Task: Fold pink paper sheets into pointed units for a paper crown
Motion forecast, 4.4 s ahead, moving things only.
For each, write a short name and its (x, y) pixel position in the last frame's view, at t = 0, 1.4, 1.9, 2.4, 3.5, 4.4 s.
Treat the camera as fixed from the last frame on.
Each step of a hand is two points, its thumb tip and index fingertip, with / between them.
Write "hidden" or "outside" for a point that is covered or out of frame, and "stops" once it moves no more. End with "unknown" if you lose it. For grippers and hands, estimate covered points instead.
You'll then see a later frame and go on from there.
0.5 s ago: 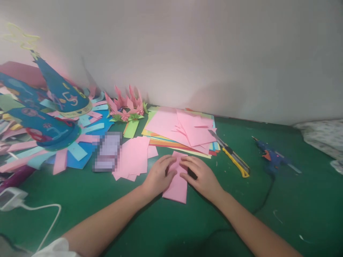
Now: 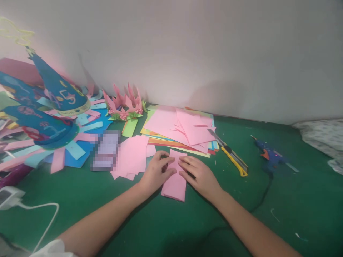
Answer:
left hand: (174, 169)/(175, 161) (170, 166)/(170, 158) (170, 166)/(169, 161) (171, 166)/(172, 167) (177, 173)/(180, 167) (175, 173)/(183, 167)
right hand: (181, 172)/(176, 163) (180, 172)/(176, 164) (178, 176)/(176, 163) (177, 177)/(175, 163) (181, 174)/(182, 161) (187, 193)/(184, 194)

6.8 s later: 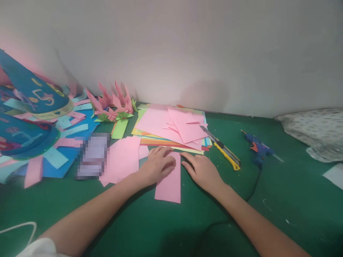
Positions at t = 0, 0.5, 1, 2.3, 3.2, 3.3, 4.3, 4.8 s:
pink square paper sheet: (169, 178) (174, 177) (176, 165) (178, 173) (180, 177) (180, 177) (178, 176) (180, 173)
left hand: (172, 165)/(173, 166) (170, 161)/(173, 159) (171, 159)/(171, 156) (176, 163)/(173, 159) (177, 164)/(174, 165) (177, 164)/(174, 165) (174, 163)/(169, 165) (174, 162)/(169, 165)
right hand: (183, 161)/(181, 154) (186, 169)/(177, 159) (184, 168)/(182, 170) (182, 167)/(180, 162) (180, 167)/(186, 172) (180, 167)/(185, 172) (183, 164)/(185, 168) (187, 158)/(189, 165)

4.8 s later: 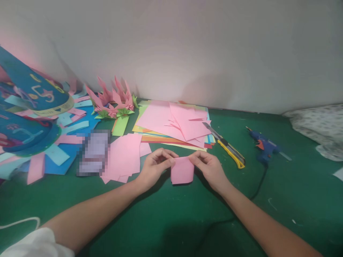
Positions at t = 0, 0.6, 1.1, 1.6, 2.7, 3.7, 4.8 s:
pink square paper sheet: (182, 171) (177, 170) (175, 170) (174, 172) (179, 161) (178, 168) (183, 181)
left hand: (176, 160)/(171, 163) (166, 159)/(175, 163) (166, 159)/(174, 162) (164, 159)/(173, 163) (171, 152)/(173, 149) (183, 170)/(172, 154) (180, 192)/(186, 177)
right hand: (189, 156)/(191, 163) (188, 157)/(186, 162) (185, 160)/(188, 163) (181, 179)/(186, 184) (192, 159)/(188, 158) (191, 163)/(196, 169) (196, 160)/(198, 162)

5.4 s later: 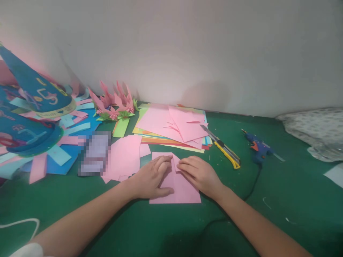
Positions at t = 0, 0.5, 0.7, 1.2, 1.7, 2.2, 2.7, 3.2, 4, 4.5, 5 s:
right hand: (182, 170)/(177, 167) (180, 175)/(173, 172) (181, 174)/(173, 171) (180, 178)/(173, 171) (180, 179)/(173, 172) (181, 178)/(173, 172) (181, 178)/(174, 173) (181, 179)/(174, 172) (181, 178)/(174, 172) (181, 178)/(173, 173) (181, 166)/(177, 171)

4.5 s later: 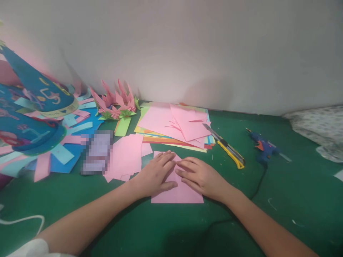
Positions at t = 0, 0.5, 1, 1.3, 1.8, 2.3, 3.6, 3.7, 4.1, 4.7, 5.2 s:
left hand: (177, 185)/(178, 164) (177, 185)/(175, 168) (177, 185)/(177, 167) (177, 185)/(176, 167) (176, 184)/(174, 167) (168, 164)/(170, 156) (169, 165)/(175, 158) stops
right hand: (183, 178)/(176, 172) (183, 166)/(179, 170) (195, 170)/(197, 180) (195, 171)/(201, 182) (179, 166)/(178, 167) (180, 169)/(178, 169) (179, 170)/(172, 166) (179, 170)/(171, 166) (179, 170)/(172, 166) stops

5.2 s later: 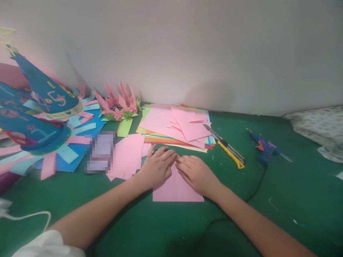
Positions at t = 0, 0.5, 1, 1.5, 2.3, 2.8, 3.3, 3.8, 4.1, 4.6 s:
left hand: (169, 164)/(178, 157) (169, 161)/(163, 150) (167, 160)/(161, 147) (169, 163)/(163, 154) (163, 154)/(156, 144) (163, 156)/(159, 146) (161, 154)/(162, 154) (166, 167)/(173, 166) (166, 171)/(174, 170) (168, 172)/(173, 171)

